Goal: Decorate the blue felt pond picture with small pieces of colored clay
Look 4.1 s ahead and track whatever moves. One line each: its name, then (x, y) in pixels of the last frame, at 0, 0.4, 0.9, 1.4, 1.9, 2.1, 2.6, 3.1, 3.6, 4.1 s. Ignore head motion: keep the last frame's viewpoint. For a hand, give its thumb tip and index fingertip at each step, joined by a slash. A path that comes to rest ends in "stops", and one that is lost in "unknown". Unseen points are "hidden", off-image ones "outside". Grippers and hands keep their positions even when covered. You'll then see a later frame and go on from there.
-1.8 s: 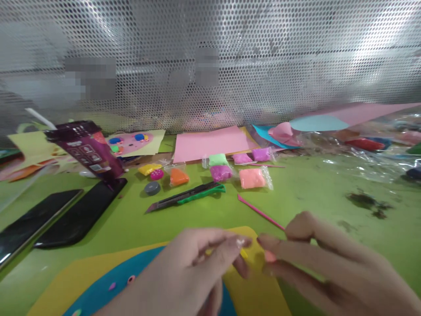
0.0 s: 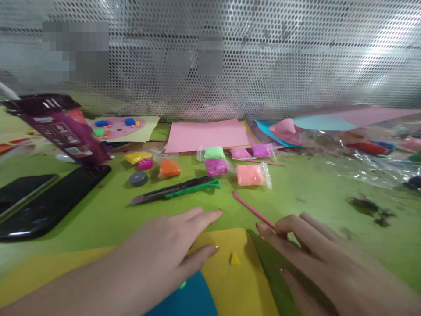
green utility knife: (178, 190) (178, 190) (178, 190) (178, 190) (178, 190) (178, 190) (178, 190) (226, 198) (316, 214) outside
small piece of salmon-pink clay: hidden hidden (259, 237) hidden hidden hidden (269, 251) (275, 260) (275, 260) hidden
left hand: (216, 239)/(222, 210) (215, 243)/(220, 212) (215, 241)/(221, 211) (216, 242)/(221, 211) (206, 219)/(218, 208) (205, 219)/(217, 207) (219, 239)/(235, 226) (223, 254)/(234, 250) (258, 296)/(270, 250) (264, 289)/(281, 240)
right hand: (293, 261)/(260, 243) (288, 260)/(261, 245) (286, 256)/(262, 248) (288, 259)/(260, 245) (279, 241)/(259, 231) (272, 229)/(254, 225) (274, 246)/(265, 249) unknown

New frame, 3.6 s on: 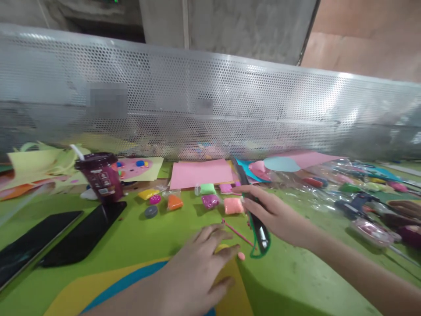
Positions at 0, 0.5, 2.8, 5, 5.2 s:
green utility knife: (257, 224) (298, 209) (284, 255) hidden (298, 251)
blue felt pond picture on yellow backing: (141, 290) (141, 290) (141, 290) (141, 290) (161, 308)
left hand: (232, 277)/(240, 252) (240, 285)/(250, 248) (241, 285)/(242, 256) (196, 247)/(201, 214) (197, 241)/(201, 212)
right hand: (244, 201)/(231, 192) (268, 213)/(264, 211) (245, 246)/(253, 252) unknown

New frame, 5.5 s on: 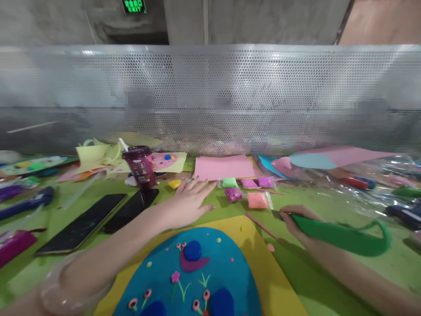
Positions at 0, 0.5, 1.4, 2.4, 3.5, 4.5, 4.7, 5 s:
green utility knife: (332, 234) (299, 246) (308, 201) (324, 253) (307, 249) (285, 221) (281, 215) (281, 215)
small piece of salmon-pink clay: (270, 248) (270, 248) (270, 248) hidden (273, 246) (252, 229) (244, 223) (244, 231)
left hand: (214, 204)/(215, 182) (194, 237)/(205, 220) (204, 256)/(213, 224) (195, 265)/(205, 228) (282, 257)/(274, 246) (254, 222)/(252, 227) (243, 218)/(243, 223) (246, 230)/(244, 237)
right hand: (283, 215)/(281, 214) (286, 229)/(264, 217) (282, 213)/(289, 228) (275, 238)/(285, 251) (304, 221)/(281, 225) (257, 231)/(253, 227) (252, 221)/(245, 223) (252, 232)/(245, 234)

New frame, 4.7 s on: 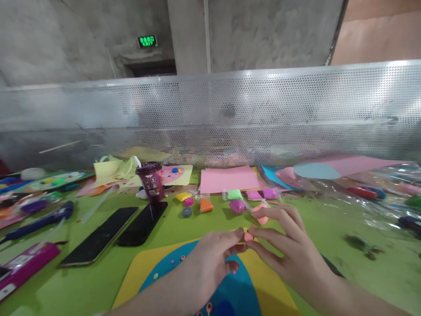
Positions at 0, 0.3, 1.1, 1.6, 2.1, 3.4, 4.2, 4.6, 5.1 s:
small piece of salmon-pink clay: (248, 236) (248, 244) (197, 211) (192, 209) (192, 209) (195, 213) (204, 217) (204, 212) (198, 216)
left hand: (246, 231)/(248, 236) (250, 242)/(249, 250) (199, 208)/(201, 215) (191, 202)/(196, 209) (190, 201)/(197, 208) (194, 205)/(199, 207) (203, 216)/(206, 216) (198, 211)/(206, 209) (203, 216)/(209, 207)
right hand: (255, 234)/(249, 236) (256, 244)/(249, 247) (219, 215)/(220, 217) (214, 223)/(208, 226) (235, 232)/(209, 224) (213, 224)/(210, 228) (204, 213)/(204, 219) stops

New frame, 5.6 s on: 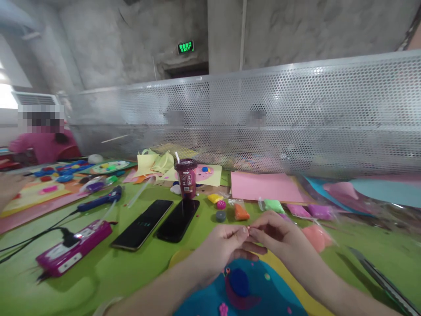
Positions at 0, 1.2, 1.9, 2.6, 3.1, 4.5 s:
left hand: (253, 226)/(267, 239) (256, 233)/(250, 240) (251, 228)/(258, 234) (233, 221)/(239, 227) (234, 222)/(240, 229) (237, 249)/(239, 218)
right hand: (250, 227)/(251, 231) (256, 238)/(244, 239) (254, 236)/(247, 240) (252, 228)/(248, 234) (258, 242)/(244, 239) (262, 249)/(250, 221)

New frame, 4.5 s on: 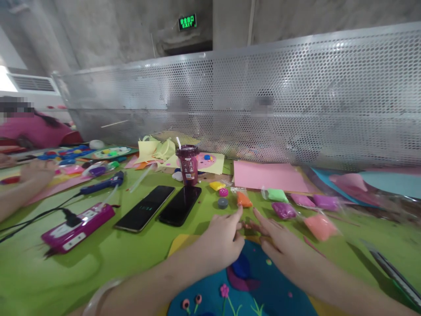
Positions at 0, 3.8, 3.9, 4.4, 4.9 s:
green utility knife: (395, 276) (331, 216) (312, 211) (283, 216) (280, 221)
left hand: (240, 236)/(242, 207) (226, 233)/(245, 224) (226, 234)/(245, 224) (228, 236)/(246, 224) (226, 238)/(246, 227)
right hand: (265, 237)/(253, 210) (285, 211)/(283, 222) (278, 210)/(277, 221) (256, 215)/(256, 223) (252, 217)/(252, 226)

